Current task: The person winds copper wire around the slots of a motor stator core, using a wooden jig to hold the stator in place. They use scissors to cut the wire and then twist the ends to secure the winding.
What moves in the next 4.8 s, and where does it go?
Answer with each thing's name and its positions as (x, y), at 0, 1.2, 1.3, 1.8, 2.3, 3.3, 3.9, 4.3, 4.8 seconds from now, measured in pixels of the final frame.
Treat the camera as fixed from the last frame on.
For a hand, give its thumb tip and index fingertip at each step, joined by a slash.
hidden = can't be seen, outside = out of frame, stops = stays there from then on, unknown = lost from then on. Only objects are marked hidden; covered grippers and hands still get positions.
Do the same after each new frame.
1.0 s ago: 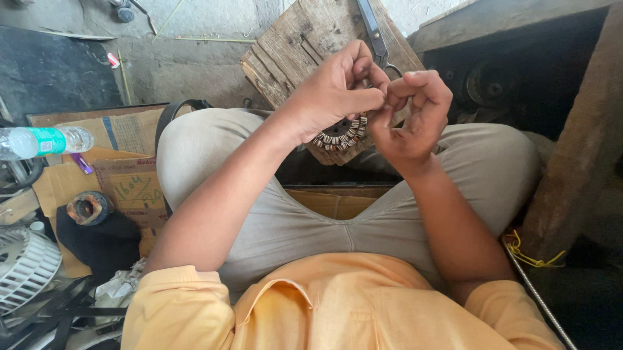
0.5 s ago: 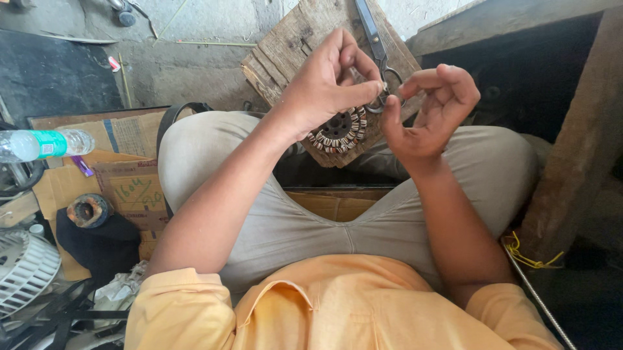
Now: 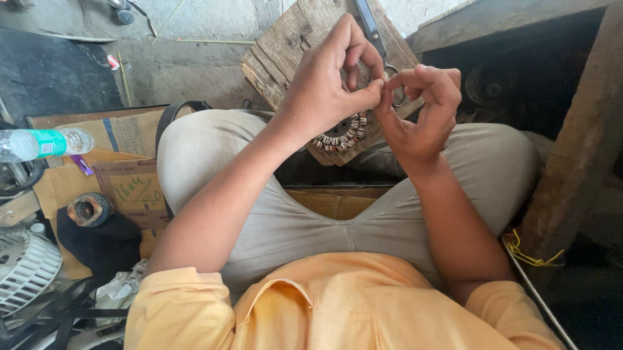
thin copper wire: (385, 84) (381, 75) (384, 75) (382, 73) (380, 74) (377, 88) (373, 62) (378, 61) (386, 63)
left hand: (383, 83)/(350, 63) (377, 77)/(345, 56) (377, 78)/(345, 58) (374, 73)/(345, 58) (370, 71)/(348, 61) (372, 75)/(362, 72) (368, 61)/(353, 49) (375, 57)/(356, 43) (380, 65)/(374, 55)
right hand: (380, 86)/(419, 69) (385, 78)/(411, 68) (391, 78)/(417, 61) (387, 83)/(421, 51) (392, 73)/(390, 72) (394, 101)/(390, 102) (381, 72)/(382, 66) (380, 67)/(383, 61) (389, 66)/(390, 62)

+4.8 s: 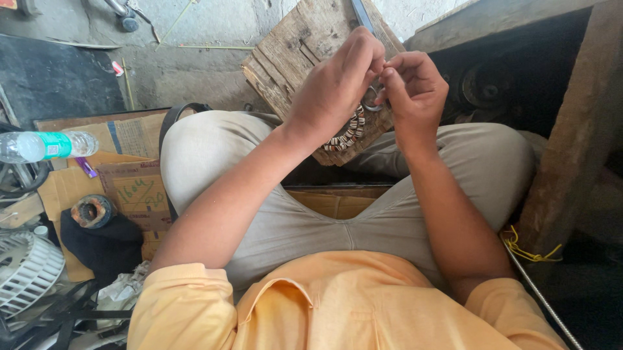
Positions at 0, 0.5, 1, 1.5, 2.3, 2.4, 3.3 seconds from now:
left hand: (377, 67)/(371, 58) (387, 69)/(370, 62) (384, 72)/(367, 60) (385, 72)/(358, 64) (381, 67)/(364, 63) (381, 67)/(363, 62) (369, 50)/(355, 46)
right hand: (386, 69)/(387, 65) (394, 68)/(396, 63) (388, 73)/(392, 70) (390, 72)/(393, 70) (389, 72)/(394, 71) (391, 72)/(393, 72) (487, 30)/(477, 35)

